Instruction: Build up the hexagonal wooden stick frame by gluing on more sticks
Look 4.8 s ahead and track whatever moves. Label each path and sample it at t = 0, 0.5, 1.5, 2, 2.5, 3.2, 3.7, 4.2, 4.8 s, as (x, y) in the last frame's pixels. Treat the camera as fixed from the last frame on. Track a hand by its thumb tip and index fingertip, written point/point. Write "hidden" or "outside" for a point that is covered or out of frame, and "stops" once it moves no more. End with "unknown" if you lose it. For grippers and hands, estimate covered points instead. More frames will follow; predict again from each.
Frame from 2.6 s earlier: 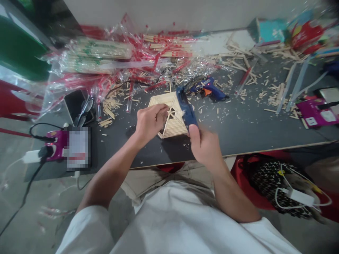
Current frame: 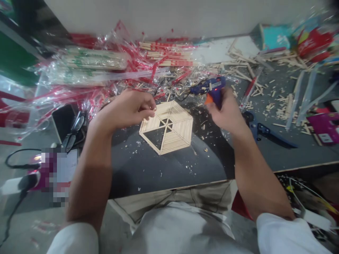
blue hot glue gun with orange trigger: (211, 86) (196, 100) (187, 109) (187, 109) (187, 110) (187, 108) (194, 108) stops
left hand: (153, 113)/(152, 112) (159, 120)/(158, 120) (160, 130)/(156, 131) (159, 129)/(156, 129) (159, 125)/(158, 125) (156, 125)/(156, 124) (155, 124)/(154, 124) stops
right hand: (204, 103)/(210, 94) (193, 116)/(203, 111) (190, 121)/(197, 120) (190, 120)/(196, 119) (190, 120)/(196, 119) (189, 119)/(197, 118) (197, 117)/(203, 116) (200, 118)/(207, 117) (199, 117)/(203, 116)

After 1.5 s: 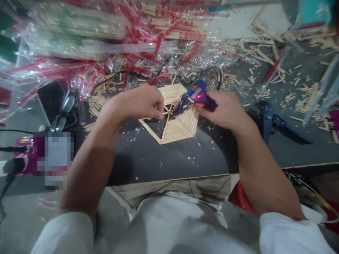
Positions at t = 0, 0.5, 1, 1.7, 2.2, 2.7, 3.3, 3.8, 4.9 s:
blue hot glue gun with orange trigger: (194, 95) (193, 94) (193, 95) (194, 93) (203, 92) (203, 92) (204, 92) (209, 89) (238, 78)
left hand: (161, 117)/(157, 118) (160, 116)/(157, 116) (160, 111)/(159, 112) (157, 110)/(157, 110) (156, 110)/(155, 110) (155, 109)/(155, 109) (156, 107)/(155, 109) (159, 110)/(155, 110) (169, 119)/(167, 120)
right hand: (196, 108)/(204, 108) (197, 108)/(203, 107) (196, 107)/(203, 107) (195, 106)/(205, 105) (205, 104)/(212, 103) (209, 105)/(217, 105) (208, 104)/(212, 104) (207, 104)/(213, 100) (229, 93)/(241, 84)

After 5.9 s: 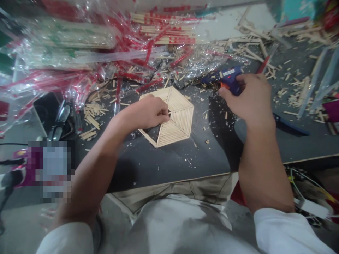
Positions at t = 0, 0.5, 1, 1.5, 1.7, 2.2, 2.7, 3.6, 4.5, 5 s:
hexagonal wooden stick frame: (165, 114) (165, 114) (165, 114) (165, 114) (165, 114) (165, 114) (163, 115) (165, 100) (164, 108) (165, 109)
left hand: (166, 118)/(162, 124) (166, 120)/(163, 125) (165, 120)/(162, 126) (165, 120)/(162, 125) (164, 118)/(161, 123) (157, 123)/(155, 124) (167, 146)/(157, 130) (156, 125)/(153, 113) (165, 116)/(160, 118) (167, 118)/(162, 119)
right hand: (221, 93)/(234, 79) (220, 96)/(233, 80) (219, 94)/(235, 80) (218, 95)/(233, 81) (222, 95)/(237, 76) (184, 110)/(180, 109) (187, 109)/(185, 104) (190, 97)/(190, 89) (179, 116)/(201, 73) unknown

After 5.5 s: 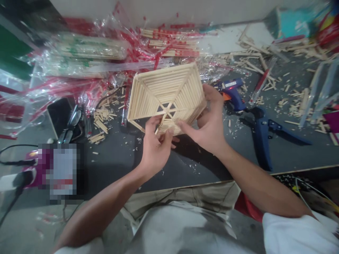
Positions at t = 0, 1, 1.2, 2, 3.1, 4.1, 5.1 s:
left hand: (171, 127)/(162, 118) (149, 119)/(154, 121) (158, 122)/(157, 122) (180, 122)/(169, 121) (176, 123)/(167, 126) (174, 122)/(167, 123) (172, 120)/(167, 121)
right hand: (177, 125)/(204, 87) (187, 121)/(211, 79) (186, 121)/(211, 80) (186, 128)/(211, 87) (186, 127)/(210, 88) (172, 127)/(207, 84) (171, 118)/(206, 82)

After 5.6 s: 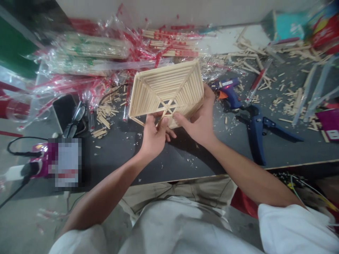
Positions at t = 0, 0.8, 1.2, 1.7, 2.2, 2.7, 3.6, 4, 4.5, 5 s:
left hand: (171, 115)/(161, 117) (170, 120)/(168, 127) (170, 122)/(168, 122) (170, 120)/(168, 116) (171, 116)/(168, 119) (172, 116)/(169, 114) (171, 116)/(168, 115) (171, 116)/(166, 115) (172, 117)/(167, 118) (171, 118)/(170, 120)
right hand: (175, 113)/(201, 83) (168, 123)/(160, 118) (169, 119)/(168, 104) (173, 117)/(172, 107) (171, 119)/(196, 84) (168, 118)/(193, 84) (171, 113)/(196, 84) (172, 113)/(196, 85) (172, 115)/(197, 87) (173, 120)/(196, 92)

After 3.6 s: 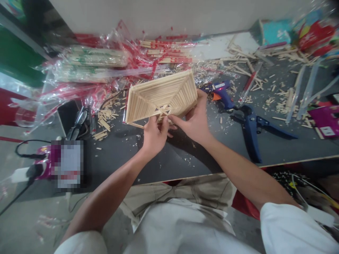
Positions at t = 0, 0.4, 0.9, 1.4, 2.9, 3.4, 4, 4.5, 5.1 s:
hexagonal wooden stick frame: (162, 110) (162, 110) (163, 112) (166, 114) (164, 110) (169, 104) (163, 100) (171, 103) (177, 102)
left hand: (167, 117)/(165, 116) (167, 118)/(163, 117) (168, 118)/(164, 119) (167, 119)/(167, 121) (162, 118)/(158, 116) (180, 134)/(166, 111) (155, 113)/(159, 113) (162, 115)/(164, 121) (167, 120)/(167, 122)
right hand: (168, 114)/(189, 87) (168, 114)/(189, 87) (168, 116)/(190, 89) (170, 120)/(189, 94) (169, 118)/(189, 98) (181, 107)/(190, 102) (176, 112)/(178, 110) (165, 116)/(169, 121) (168, 115)/(172, 127)

